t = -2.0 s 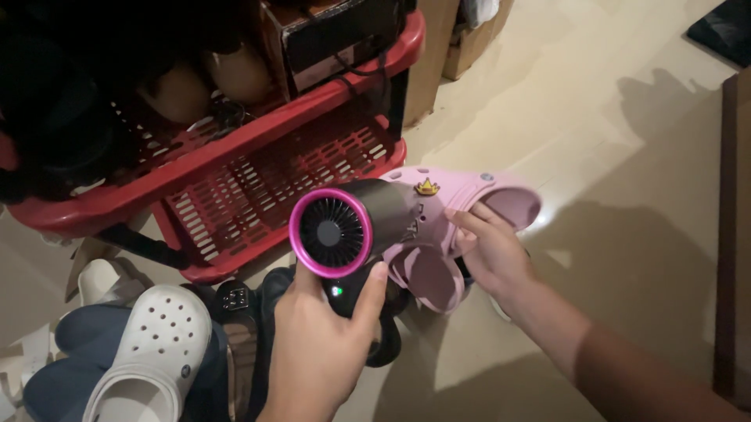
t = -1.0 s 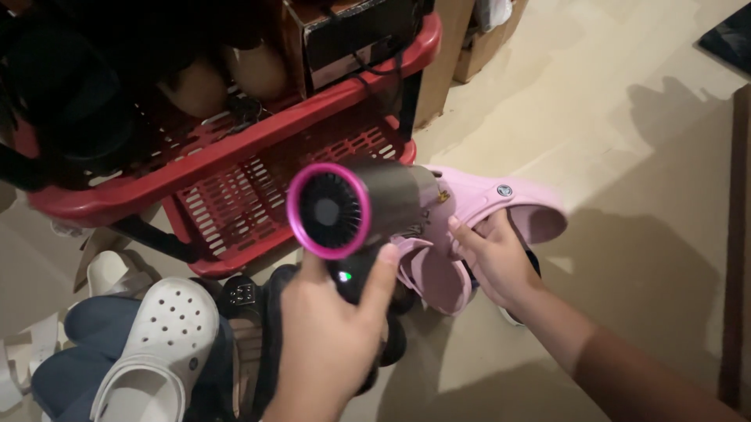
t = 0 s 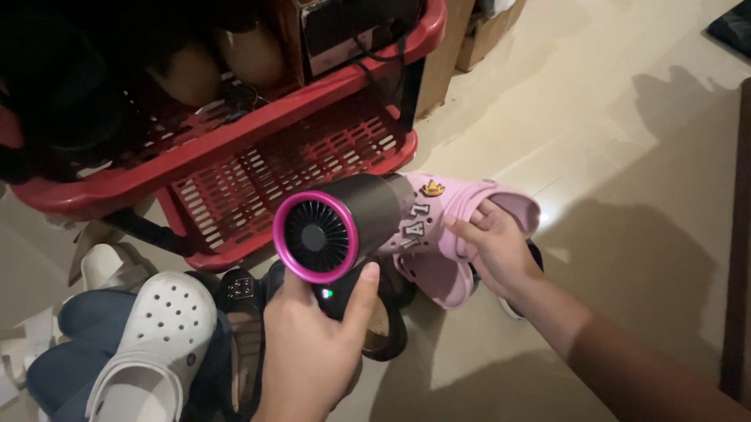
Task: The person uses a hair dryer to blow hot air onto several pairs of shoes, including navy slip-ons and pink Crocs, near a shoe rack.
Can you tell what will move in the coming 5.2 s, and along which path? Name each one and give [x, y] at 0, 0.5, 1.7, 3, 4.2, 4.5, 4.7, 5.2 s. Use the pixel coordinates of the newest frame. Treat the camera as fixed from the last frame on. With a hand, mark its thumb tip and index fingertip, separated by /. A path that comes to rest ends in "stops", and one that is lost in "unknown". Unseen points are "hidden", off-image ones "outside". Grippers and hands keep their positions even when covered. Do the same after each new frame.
black hair dryer with magenta ring: [343, 230] [333, 231] [395, 251] [328, 193] [311, 192] [324, 222] [315, 226] [370, 240]
pink Croc with letter and crown charms: [460, 215] [458, 219] [451, 219] [461, 192] [421, 235] [421, 245] [421, 247] [424, 204]
left hand: [372, 271]/[337, 249] [364, 270]/[330, 254] [421, 295]/[376, 251] [363, 230]/[312, 214] [340, 217]/[307, 222] [350, 252]/[316, 254] [343, 258]/[309, 257] [397, 278]/[348, 266]
right hand: [449, 219]/[443, 194] [465, 208]/[461, 194] [480, 199]/[457, 206] [453, 222]/[458, 191] [426, 258]/[425, 242] [426, 231]/[425, 201] [416, 223]/[404, 191] [437, 221]/[441, 205]

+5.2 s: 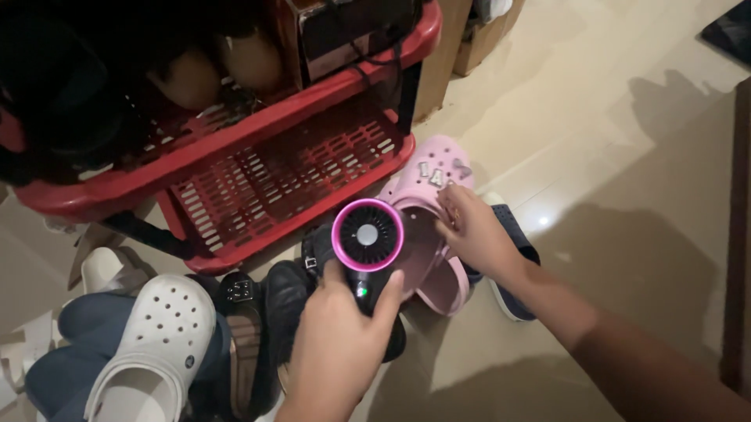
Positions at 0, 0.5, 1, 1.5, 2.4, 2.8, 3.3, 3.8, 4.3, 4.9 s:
black hair dryer with magenta ring: [372, 240] [422, 245] [403, 293] [426, 285] [417, 250] [371, 206] [354, 137] [362, 148] [326, 148] [315, 170]
pink Croc with letter and crown charms: [425, 205] [424, 196] [459, 182] [451, 189] [434, 200] [440, 190] [418, 158] [437, 164] [404, 179] [432, 162]
left hand: [399, 278]/[350, 267] [439, 282]/[383, 262] [399, 339]/[356, 278] [416, 332]/[377, 274] [427, 289]/[380, 248] [393, 248]/[351, 232] [359, 181]/[324, 157] [373, 194]/[344, 162] [334, 196]/[302, 165] [322, 222]/[268, 197]
right hand: [437, 222]/[442, 206] [452, 212]/[458, 203] [469, 202]/[484, 185] [464, 208]/[479, 192] [455, 217]/[460, 204] [457, 205]/[459, 192] [433, 167]/[437, 152] [451, 173]/[460, 162] [413, 189]/[428, 173] [446, 175]/[467, 156]

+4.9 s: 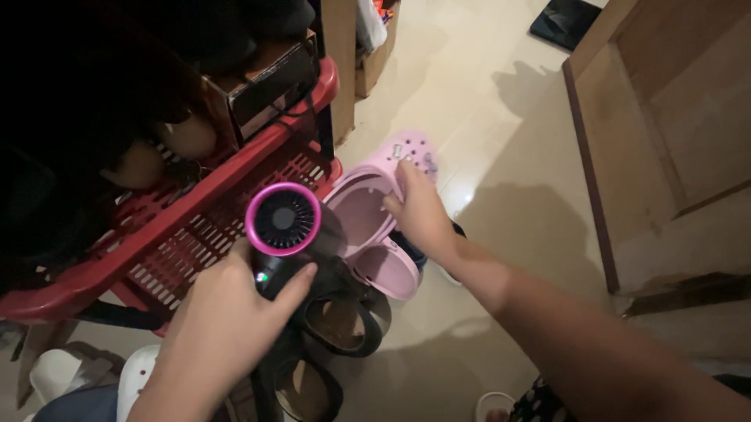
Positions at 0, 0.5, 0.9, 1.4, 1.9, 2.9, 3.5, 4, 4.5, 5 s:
black hair dryer with magenta ring: [293, 229] [305, 218] [296, 226] [292, 240] [296, 241] [288, 215] [318, 223] [290, 223] [297, 226] [254, 219]
pink Croc with letter and crown charms: [375, 191] [358, 223] [357, 216] [365, 216] [362, 219] [350, 219] [355, 204] [348, 207] [352, 217] [398, 178]
left hand: [312, 267]/[259, 259] [323, 254]/[271, 236] [313, 264]/[260, 247] [309, 277]/[252, 274] [316, 276]/[261, 285] [306, 238]/[283, 249] [335, 257]/[282, 247] [310, 238]/[297, 243] [315, 255]/[278, 258] [273, 246]/[241, 259]
right hand: [389, 198]/[400, 180] [362, 221]/[368, 208] [371, 217]/[380, 199] [367, 222]/[377, 200] [372, 222]/[380, 203] [363, 222]/[365, 213] [364, 219]/[373, 211] [357, 230]/[365, 215] [370, 224]/[378, 208] [413, 198]/[417, 178]

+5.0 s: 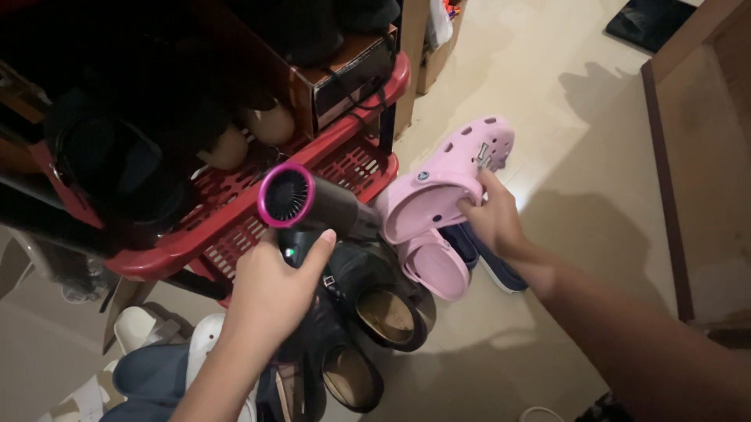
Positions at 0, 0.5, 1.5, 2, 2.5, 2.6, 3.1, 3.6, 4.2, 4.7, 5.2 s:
black hair dryer with magenta ring: [312, 207] [321, 199] [335, 198] [337, 203] [337, 205] [339, 205] [346, 205] [331, 196] [361, 212] [350, 196] [364, 215]
pink Croc with letter and crown charms: [447, 179] [420, 201] [410, 218] [424, 228] [414, 183] [414, 185] [429, 178] [412, 193] [420, 222] [417, 223] [411, 192]
left hand: [330, 235]/[295, 245] [340, 228]/[309, 236] [354, 238]/[310, 227] [356, 236]/[312, 229] [362, 239]/[308, 225] [362, 239]/[311, 227] [367, 240]/[316, 228] [352, 227]/[317, 216] [381, 246]/[335, 234] [370, 230]/[328, 213] [383, 254]/[338, 237]
right hand: [461, 201]/[467, 181] [444, 219]/[447, 202] [436, 236]/[425, 208] [444, 217]/[426, 206] [448, 189]/[439, 188] [445, 190]/[436, 188] [425, 205]/[419, 193] [424, 216]/[424, 205] [429, 199]/[413, 201] [420, 205]/[401, 208] [439, 187]/[415, 196]

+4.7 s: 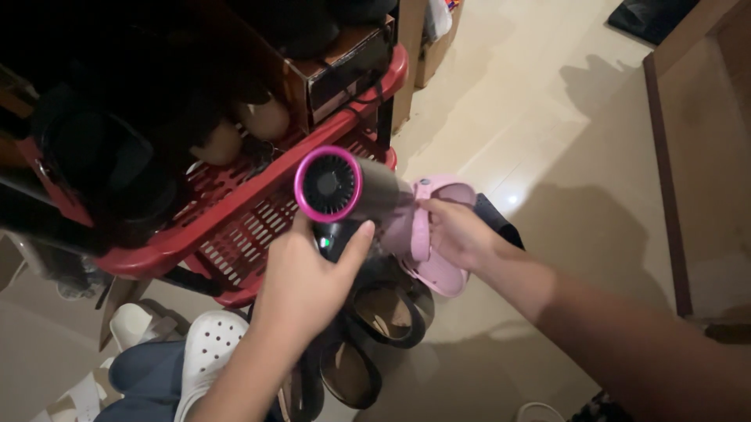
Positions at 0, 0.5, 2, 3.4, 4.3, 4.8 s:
black hair dryer with magenta ring: [350, 193] [364, 213] [347, 194] [331, 210] [355, 226] [359, 243]
pink Croc with letter and crown charms: [418, 219] [411, 187] [420, 195] [378, 234] [395, 258] [394, 274]
left hand: [370, 228]/[327, 210] [384, 252]/[337, 234] [367, 231]/[332, 211] [339, 219]/[335, 264] [371, 249]/[333, 246] [371, 267]/[338, 280]
right hand: [420, 200]/[402, 204] [440, 182]/[416, 191] [428, 187]/[412, 186] [408, 263]/[396, 250] [418, 256]/[408, 251] [418, 271]/[402, 268]

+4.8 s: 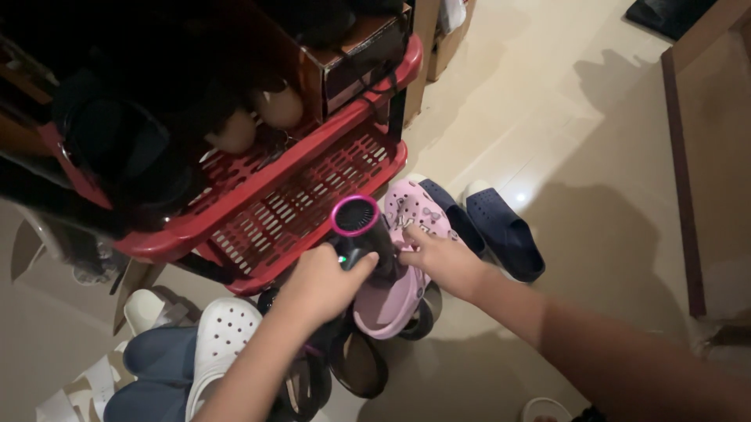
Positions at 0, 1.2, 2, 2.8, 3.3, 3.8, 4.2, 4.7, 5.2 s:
black hair dryer with magenta ring: [363, 234] [348, 251] [377, 306] [337, 249] [344, 258] [346, 264] [331, 266] [280, 231] [285, 217]
pink Croc with letter and crown charms: [397, 267] [392, 264] [382, 249] [379, 268] [381, 271] [379, 275] [375, 272] [362, 267] [370, 275]
left hand: [373, 258]/[340, 271] [357, 274]/[328, 277] [344, 343]/[343, 298] [347, 276]/[313, 260] [351, 281]/[326, 301] [354, 287]/[324, 308] [341, 296]/[306, 301] [291, 255]/[257, 282] [298, 234]/[288, 280]
right hand: [421, 264]/[405, 261] [407, 261]/[411, 245] [400, 264]/[396, 234] [400, 273]/[388, 240] [400, 274]/[393, 242] [399, 279]/[390, 245] [390, 286]/[391, 242] [387, 272]/[376, 242] [382, 262]/[381, 243]

